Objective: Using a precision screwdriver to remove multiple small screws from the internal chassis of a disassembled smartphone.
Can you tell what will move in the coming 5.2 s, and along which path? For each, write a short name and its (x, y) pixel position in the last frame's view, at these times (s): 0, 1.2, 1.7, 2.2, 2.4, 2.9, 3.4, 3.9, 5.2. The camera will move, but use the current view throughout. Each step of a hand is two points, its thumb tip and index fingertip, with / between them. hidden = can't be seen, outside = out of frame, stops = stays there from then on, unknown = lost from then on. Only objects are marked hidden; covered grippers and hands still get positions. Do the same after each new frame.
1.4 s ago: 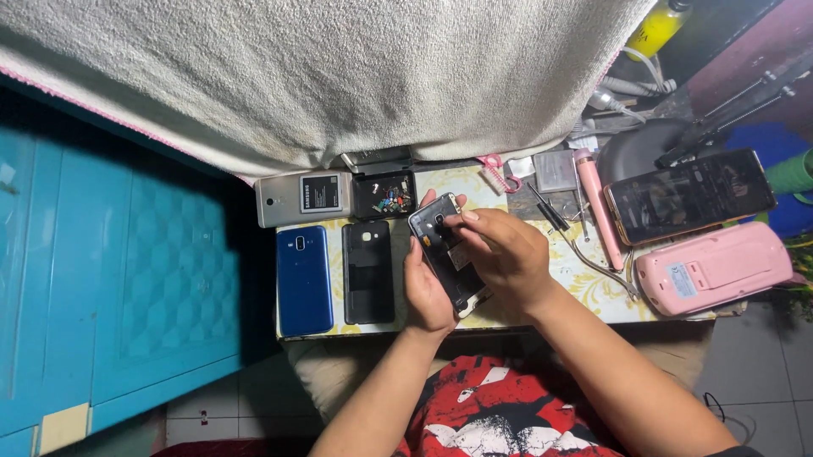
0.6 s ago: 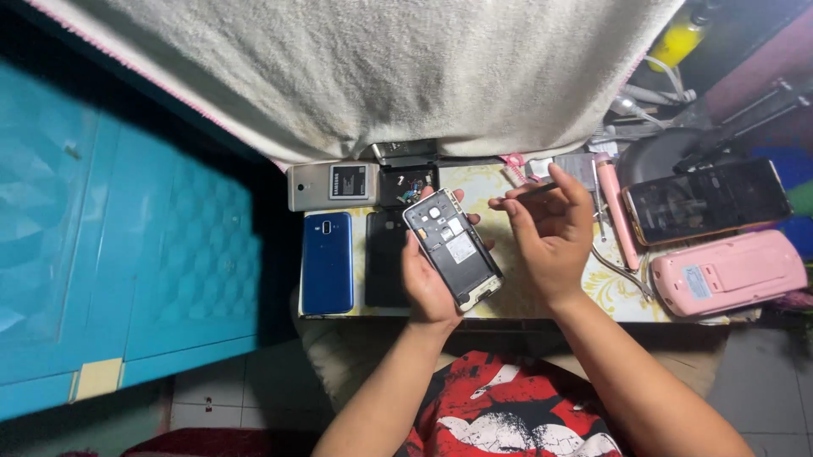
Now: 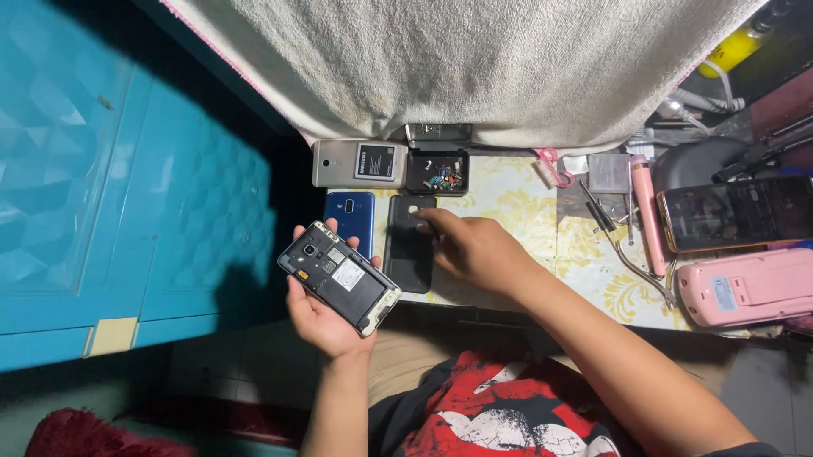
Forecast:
disassembled smartphone with exposed chassis: (339, 278) (484, 195) stops
small black precision screwdriver: (424, 227) (578, 213) (574, 223) (554, 224) (553, 228) (539, 231) (573, 218) (568, 215) (542, 225)
left hand: (291, 277)/(297, 231) (448, 187)/(455, 149) (447, 189)/(452, 147) (453, 188)/(459, 147) (455, 189)/(461, 148) (450, 188)/(459, 149) (455, 185)/(467, 148) (455, 184)/(467, 146) (446, 188)/(478, 157)
right hand: (438, 248)/(420, 213) (546, 223)/(574, 194) (546, 227)/(574, 203) (540, 223)/(559, 205) (533, 227)/(555, 202) (547, 235)/(546, 228) (571, 205)/(583, 207) (565, 206)/(575, 207) (562, 231)/(569, 223)

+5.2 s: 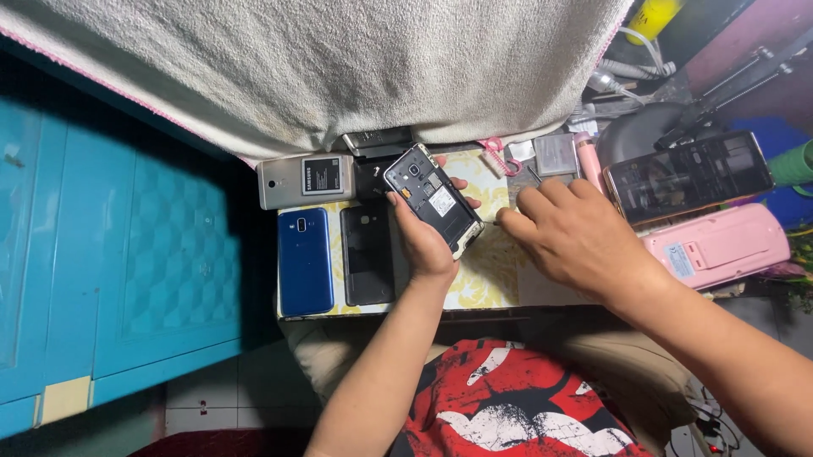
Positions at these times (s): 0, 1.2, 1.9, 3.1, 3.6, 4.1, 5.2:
disassembled smartphone with exposed chassis: (433, 201) (435, 197) (435, 193) (436, 191) (433, 192) (434, 192) (342, 247)
small black precision screwdriver: (493, 223) (494, 219) (491, 218) (493, 216) (491, 220) (487, 215) (443, 247)
left hand: (395, 197)/(425, 161) (392, 190)/(445, 158) (400, 191)/(426, 160) (396, 185)/(433, 158) (392, 183)/(436, 152) (395, 185)/(433, 153) (302, 264)/(311, 209)
right hand: (513, 228)/(520, 218) (513, 227)/(519, 220) (512, 230)/(517, 223) (511, 222)/(517, 216) (516, 228)/(499, 210) (518, 216)/(519, 224) (446, 252)/(441, 243)

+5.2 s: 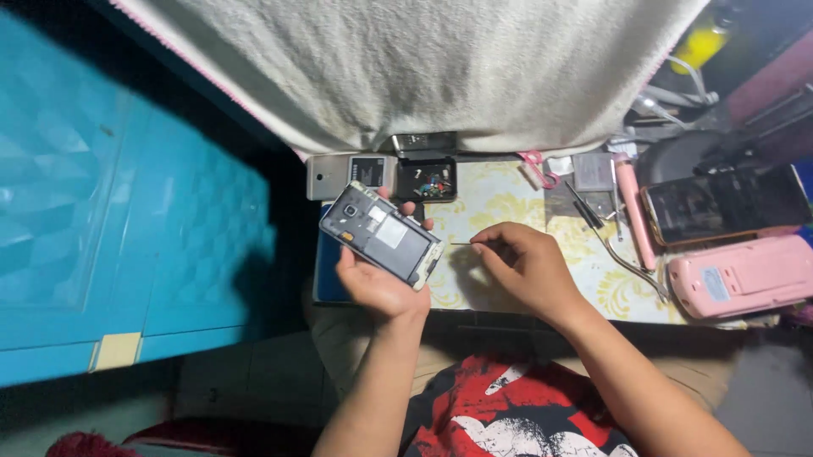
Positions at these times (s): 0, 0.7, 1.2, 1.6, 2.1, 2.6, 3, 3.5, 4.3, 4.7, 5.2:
disassembled smartphone with exposed chassis: (381, 235) (350, 247) (401, 213) (452, 191) (451, 191) (463, 192) (458, 191) stops
small black precision screwdriver: (476, 244) (425, 240) (501, 225) (523, 233) (516, 231) (510, 234) (504, 232) (513, 238) (515, 233) (508, 237) (509, 235)
left hand: (344, 246)/(356, 197) (307, 256)/(322, 219) (368, 225)/(382, 184) (428, 199)/(444, 163) (426, 199)/(447, 164) (440, 200)/(465, 169) (438, 201)/(460, 169) (439, 195)/(466, 168) stops
right hand: (479, 248)/(474, 240) (435, 243)/(432, 235) (496, 226)/(494, 226) (515, 239)/(516, 234) (513, 239)/(511, 233) (511, 237)/(511, 231) (518, 239)/(513, 235) (508, 242)/(519, 228) (513, 239)/(528, 232) (515, 239)/(523, 241) (511, 239)/(518, 232)

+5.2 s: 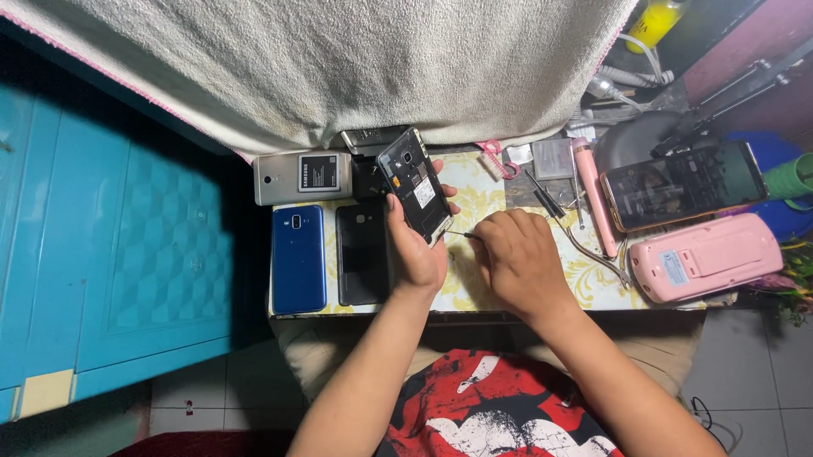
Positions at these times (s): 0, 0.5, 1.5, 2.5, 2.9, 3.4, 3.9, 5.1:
disassembled smartphone with exposed chassis: (414, 187) (414, 187) (416, 190) (417, 189) (420, 188) (374, 215) (278, 274) (395, 191)
small black precision screwdriver: (469, 235) (471, 239) (460, 242) (458, 238) (463, 235) (459, 228) (379, 257) (458, 236)
left hand: (389, 196)/(423, 166) (388, 196)/(419, 166) (387, 197)/(426, 168) (391, 197)/(432, 168) (393, 196)/(431, 168) (341, 240)/(359, 189) (227, 309)/(254, 250) (354, 216)/(377, 164)
right hand: (471, 239)/(478, 231) (471, 246)/(487, 238) (490, 239)/(489, 238) (464, 228)/(482, 268) (468, 227)/(473, 273) (470, 233)/(459, 229) (396, 264)/(387, 255) (464, 237)/(459, 234)

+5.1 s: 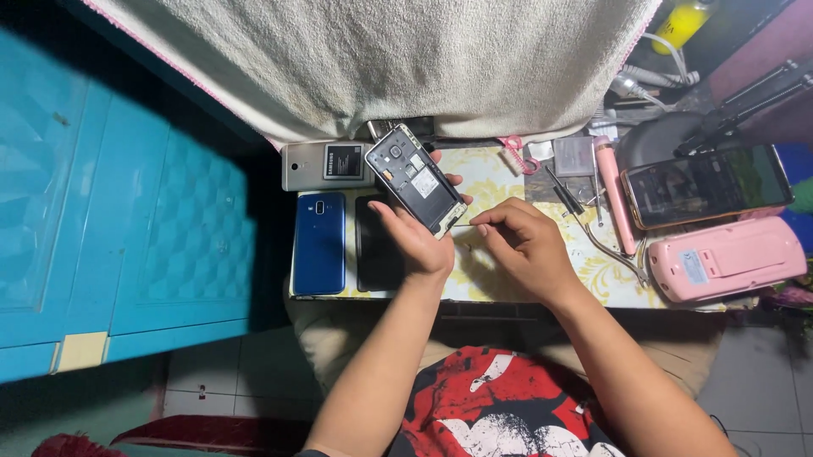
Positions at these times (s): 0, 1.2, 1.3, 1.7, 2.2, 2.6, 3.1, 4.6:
left hand: (376, 202)/(400, 154) (380, 204)/(417, 154) stops
right hand: (481, 226)/(476, 223) (479, 233)/(490, 235) (484, 230)/(496, 248) (481, 236)/(490, 241) (484, 231)/(490, 230) (485, 237)/(490, 229) (474, 236)/(494, 248) (484, 233)/(486, 235)

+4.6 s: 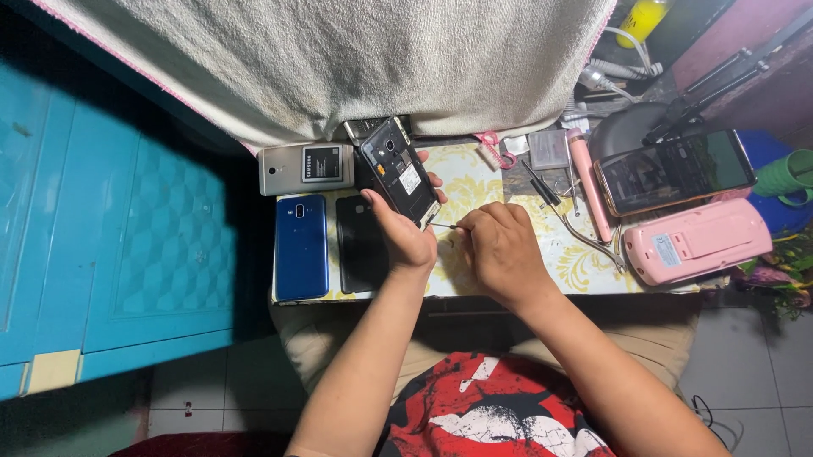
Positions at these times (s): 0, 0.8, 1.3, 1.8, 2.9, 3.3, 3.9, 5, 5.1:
disassembled smartphone with exposed chassis: (400, 174) (408, 173) (380, 188) (252, 284) (419, 178) (425, 180) stops
small black precision screwdriver: (452, 226) (456, 224) (462, 209) (348, 251) (474, 225) (470, 232) (471, 238) stops
left hand: (362, 192)/(395, 152) (372, 208)/(405, 159) (356, 218)/(376, 169) (216, 331)/(224, 268) (365, 208)/(406, 153) (372, 207)/(417, 154) (374, 213)/(423, 153) stops
right hand: (463, 227)/(465, 228) (456, 214)/(472, 243) (468, 196)/(473, 228) (372, 261)/(352, 246) (478, 229)/(474, 222) (473, 232)/(467, 228) (479, 242)/(467, 227) (481, 238)/(498, 258) (483, 232)/(496, 251)

